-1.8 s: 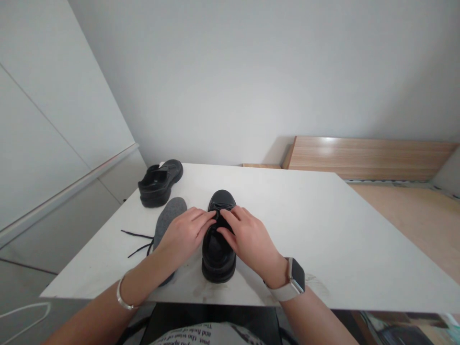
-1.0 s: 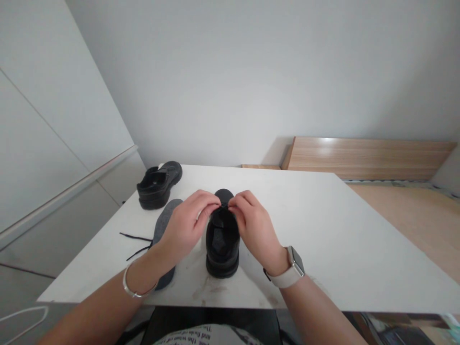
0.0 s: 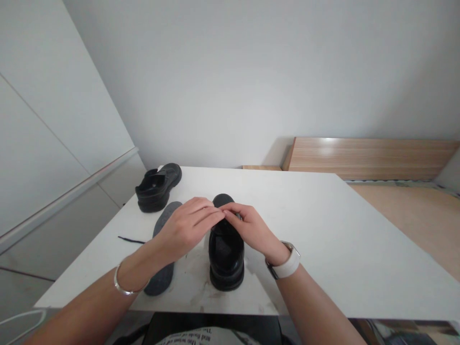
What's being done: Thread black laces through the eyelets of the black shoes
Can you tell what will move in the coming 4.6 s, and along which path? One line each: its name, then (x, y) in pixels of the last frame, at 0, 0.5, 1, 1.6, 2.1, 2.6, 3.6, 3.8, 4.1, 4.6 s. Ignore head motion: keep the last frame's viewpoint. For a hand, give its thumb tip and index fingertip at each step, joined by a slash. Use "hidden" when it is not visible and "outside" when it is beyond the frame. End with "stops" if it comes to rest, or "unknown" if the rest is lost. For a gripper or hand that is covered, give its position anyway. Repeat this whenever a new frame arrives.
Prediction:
black leather shoe: (226, 244) (226, 244) (226, 244) (226, 244) (226, 244) (226, 244) (226, 244) (226, 244) (224, 238) (262, 202)
black shoelace: (224, 215) (227, 217) (228, 217) (232, 216) (224, 216) (226, 220) (222, 223) (223, 221) (224, 219) (260, 189)
left hand: (216, 221)/(228, 221) (209, 223)/(209, 225) (230, 212)/(231, 207) (228, 214)/(227, 214) (228, 220)/(227, 223) (223, 219)/(229, 221) (214, 233)/(220, 239) (212, 228)/(213, 224) (167, 201)/(166, 193) (156, 195)/(150, 188)
right hand: (222, 211)/(215, 216) (257, 204)/(256, 209) (224, 215)/(223, 215) (247, 203)/(247, 202) (227, 210)/(218, 207) (229, 215)/(222, 216) (234, 222)/(232, 221) (234, 221)/(231, 221) (205, 288)/(218, 271) (270, 223)/(264, 225)

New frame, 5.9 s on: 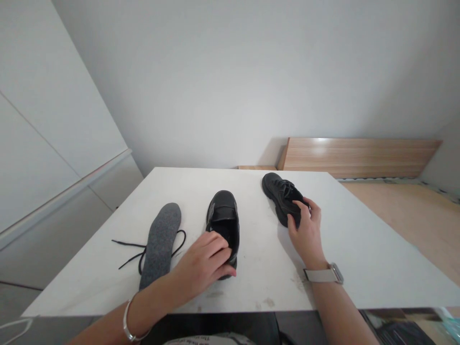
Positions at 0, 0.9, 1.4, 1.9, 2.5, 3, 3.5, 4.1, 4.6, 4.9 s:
black leather shoe: (224, 228) (222, 233) (222, 233) (226, 238) (231, 244) stops
gray insole: (160, 245) (163, 251) (196, 231) (222, 236) (251, 224) (242, 255) hidden hidden hidden hidden
left hand: (235, 269)/(230, 257) (168, 212)/(163, 200) (188, 201)/(180, 193) unknown
right hand: (291, 214)/(293, 202) (290, 215)/(298, 200) (185, 283)/(202, 244) (217, 241)/(225, 248) (256, 242)/(264, 249) (225, 223)/(225, 223) (228, 214)/(224, 218) (231, 237)/(228, 237) (227, 233)/(227, 234) (233, 246)/(222, 234)

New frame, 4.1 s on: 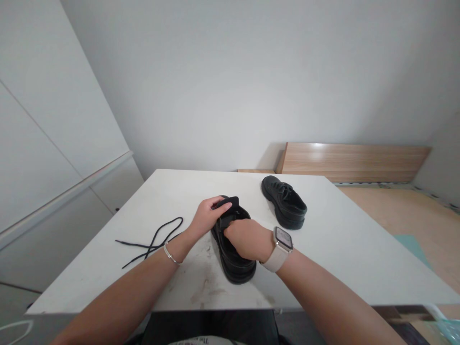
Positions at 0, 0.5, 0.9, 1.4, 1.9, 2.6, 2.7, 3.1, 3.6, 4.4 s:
black shoelace: (153, 242) (153, 242) (153, 242) (153, 242) (153, 242) (153, 242) (153, 242) (160, 246) (164, 242) (193, 264)
left hand: (233, 205)/(231, 209) (232, 205)/(230, 208) (232, 204)/(231, 208) (233, 206)/(233, 208) (233, 205)/(233, 208) (233, 206)/(234, 213) (233, 214)/(237, 222) (170, 245)/(167, 231) (160, 241)/(155, 248) (186, 261)/(192, 265)
right hand: (233, 237)/(230, 237) (230, 233)/(229, 235) (235, 246)/(224, 235) unknown

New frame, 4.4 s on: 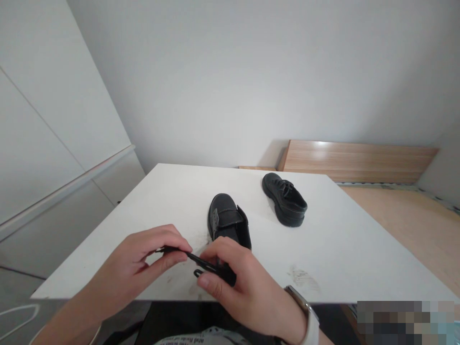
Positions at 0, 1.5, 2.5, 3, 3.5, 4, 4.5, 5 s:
black shoelace: (190, 256) (219, 233) (199, 200) (208, 202) (216, 201) stops
left hand: (183, 253)/(189, 257) (211, 235)/(210, 248) (124, 154)/(134, 154) (203, 195)/(206, 200) (215, 211)/(221, 210) stops
right hand: (199, 276)/(201, 272) (258, 207)/(247, 208) (315, 180)/(301, 178) (242, 200)/(235, 200) (236, 207)/(235, 215) stops

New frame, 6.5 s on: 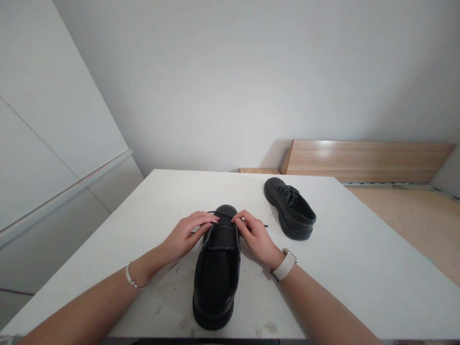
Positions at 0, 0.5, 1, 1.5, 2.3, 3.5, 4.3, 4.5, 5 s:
left hand: (210, 225)/(219, 223) (210, 225)/(219, 223) (210, 226)/(219, 223) (210, 226)/(219, 223) (210, 225)/(219, 224) (210, 225)/(219, 224) (210, 225)/(219, 224) (210, 225)/(219, 224) (197, 210)/(200, 207)
right hand: (234, 219)/(233, 225) (235, 219)/(233, 225) (234, 219)/(233, 226) (235, 219)/(233, 225) (235, 219)/(233, 225) (235, 219)/(233, 225) (235, 219)/(233, 225) (235, 219)/(233, 225) (252, 213)/(250, 216)

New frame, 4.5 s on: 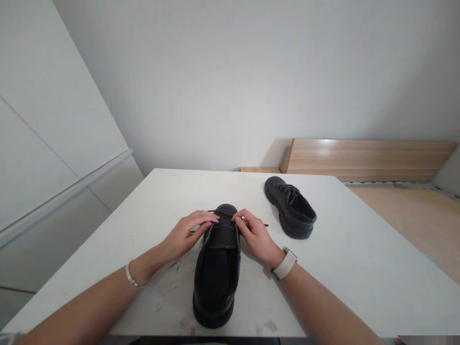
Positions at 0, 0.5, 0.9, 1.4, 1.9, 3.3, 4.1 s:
black leather shoe: (217, 265) (217, 265) (217, 265) (217, 265) (217, 265) (219, 263) (220, 274)
left hand: (210, 224)/(219, 223) (197, 209)/(200, 206) (200, 216)/(202, 217) (200, 228)/(201, 229) (208, 226)/(206, 231) (204, 228)/(216, 228) (223, 217)/(216, 210)
right hand: (235, 218)/(233, 224) (252, 212)/(250, 215) (246, 224)/(245, 226) (241, 228)/(240, 230) (241, 228)/(241, 230) (243, 233)/(232, 230) (224, 220)/(223, 215)

